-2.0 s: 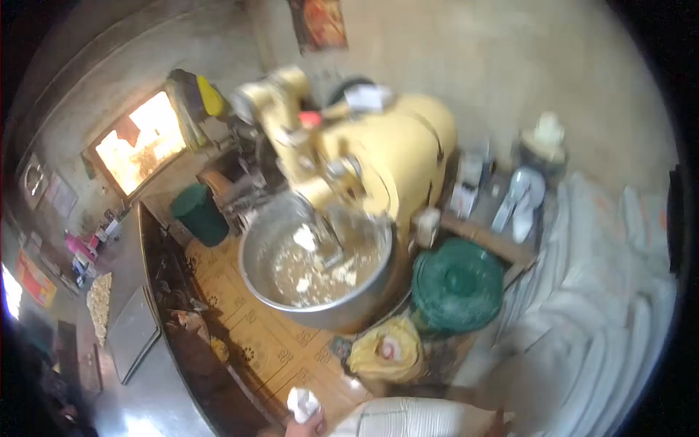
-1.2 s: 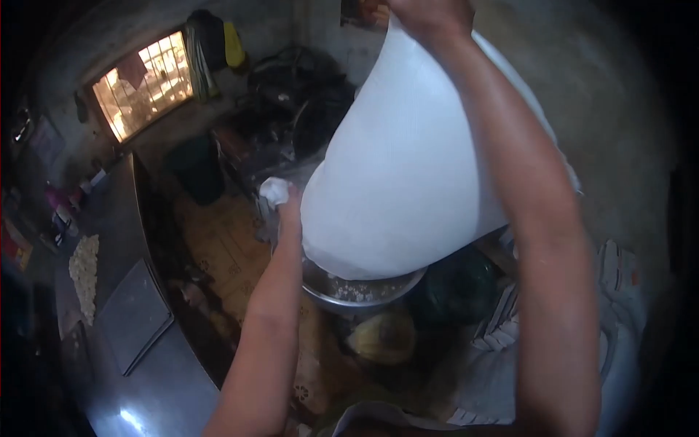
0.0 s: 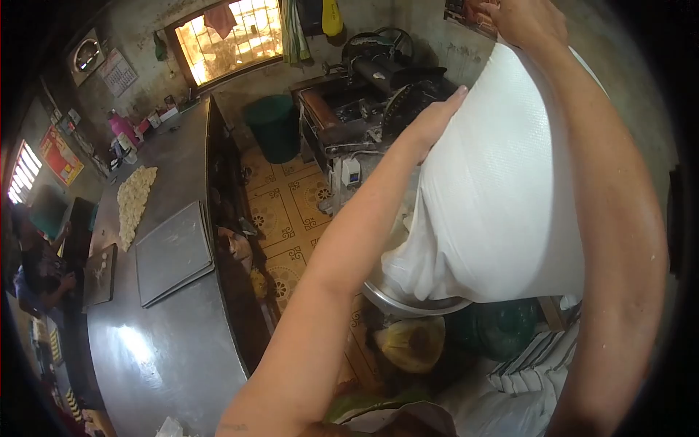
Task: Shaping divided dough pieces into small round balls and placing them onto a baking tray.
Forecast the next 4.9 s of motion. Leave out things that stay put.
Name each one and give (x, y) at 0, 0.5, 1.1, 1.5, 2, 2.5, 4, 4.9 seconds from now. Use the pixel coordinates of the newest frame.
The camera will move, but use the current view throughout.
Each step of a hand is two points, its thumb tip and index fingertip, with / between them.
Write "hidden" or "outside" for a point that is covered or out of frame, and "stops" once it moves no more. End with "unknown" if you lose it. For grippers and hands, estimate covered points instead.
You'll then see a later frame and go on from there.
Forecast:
white woven flour sack: (497, 197) (498, 201) (489, 201) (488, 183) (494, 165) (508, 191) (523, 173) (446, 100)
left hand: (461, 88)/(477, 113) (465, 81)/(482, 104) (460, 66)/(486, 87) (453, 61)/(491, 90) (469, 66)/(488, 104) (530, 53)/(541, 67) (522, 43)/(530, 58) outside
right hand: (488, 5)/(503, 5) (490, 16)/(495, 9) (496, 22)/(496, 10) (497, 23)/(497, 10) (506, 36)/(519, 32) (505, 24)/(532, 37) (636, 254)/(639, 254) (612, 74)/(605, 75)

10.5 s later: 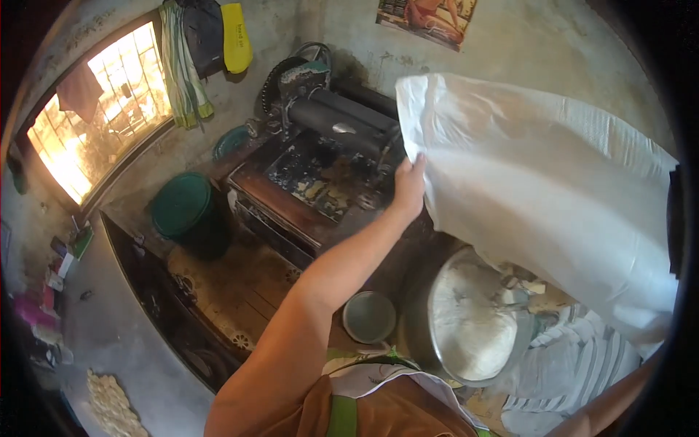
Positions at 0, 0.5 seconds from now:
white woven flour sack: (546, 186) (439, 121)
left hand: (422, 154)/(429, 156) (301, 110)/(307, 113)

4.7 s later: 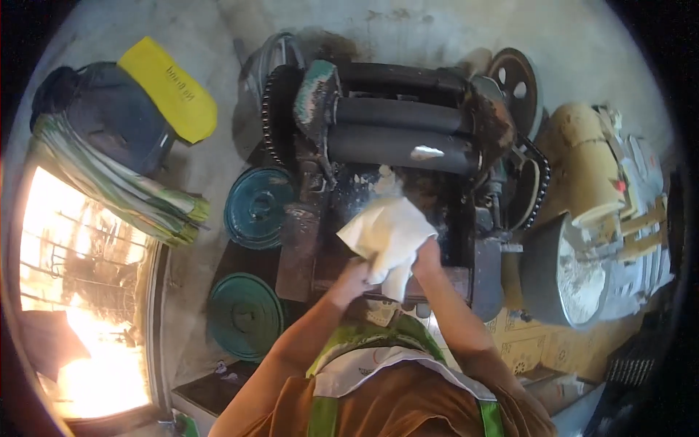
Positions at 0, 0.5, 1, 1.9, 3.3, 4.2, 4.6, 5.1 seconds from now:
white woven flour sack: (388, 238) (408, 204) (453, 261) (488, 336) (449, 382) (463, 390) (445, 395) (425, 424)
pinkish-brown storage bag: hidden hidden hidden hidden (482, 408) (483, 391) (481, 405) (464, 424)
left hand: (381, 270)/(381, 260) (404, 254)/(403, 246) (339, 155)/(340, 133) (322, 184)/(327, 165) (492, 392)/(491, 393) (488, 372)/(489, 371) (484, 394)/(483, 393) (473, 419)/(471, 419)
right hand: (399, 243)/(399, 229) (401, 232)/(412, 219) (457, 290)/(470, 284) (482, 366)/(490, 364) (439, 399)/(436, 396) (446, 387)/(453, 395) (443, 400)/(441, 404) (430, 419)/(433, 420)

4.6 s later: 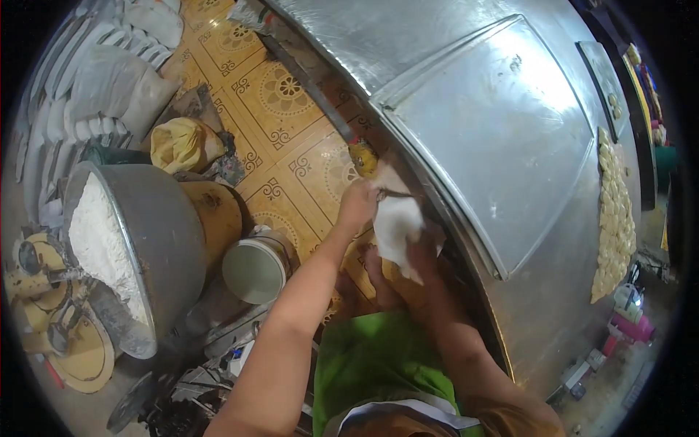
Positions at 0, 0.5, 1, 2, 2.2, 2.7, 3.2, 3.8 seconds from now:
white woven flour sack: (402, 232) (452, 199) hidden hidden hidden hidden hidden hidden
pinkish-brown storage bag: (393, 184) (432, 159) (392, 177) (382, 209) stops
left hand: (370, 189)/(369, 185) (428, 200)/(428, 195) (380, 237)/(388, 224) (307, 236)/(309, 236) (269, 199)/(274, 202) (188, 69)/(193, 75) (129, 119)/(131, 127) (129, 120)/(134, 124)
right hand: (411, 234)/(418, 223) (442, 197)/(440, 186) (390, 206)/(396, 201) (382, 234)/(387, 215) (353, 181)/(349, 164) outside outside outside

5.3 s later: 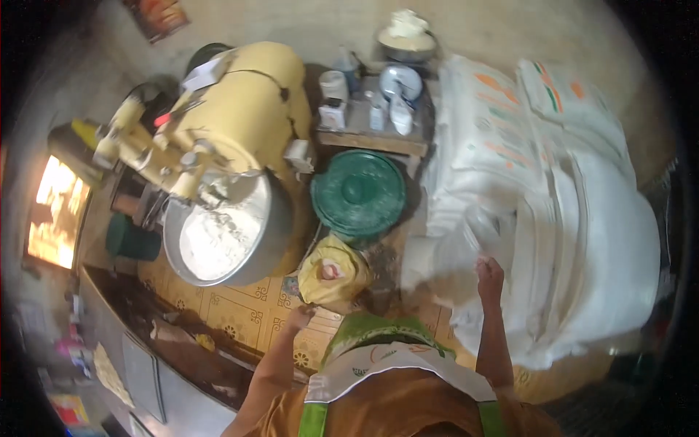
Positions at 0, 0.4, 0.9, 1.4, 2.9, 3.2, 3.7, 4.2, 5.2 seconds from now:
small white rectangular plastic tub: (204, 73) (204, 73) (204, 73) (184, 79) (196, 253) (277, 185) (309, 102) stops
large translucent plastic bag: (453, 257) (428, 240) hidden hidden hidden hidden hidden hidden hidden
left hand: (307, 315)/(310, 311) (293, 348)/(294, 347) (315, 378)/(318, 375) (340, 375)/(334, 372) (308, 373)/(308, 372) (282, 350)/(284, 350) (321, 343)/(320, 342) (285, 251)/(281, 250) (289, 225)/(284, 223)
right hand: (479, 260)/(477, 256) (381, 201)/(378, 197) (194, 98)/(195, 89) (192, 87)/(197, 80) (214, 229)/(220, 246) (301, 183)/(304, 188) (316, 116)/(322, 119) (315, 119)/(320, 121) (318, 126)/(320, 126)

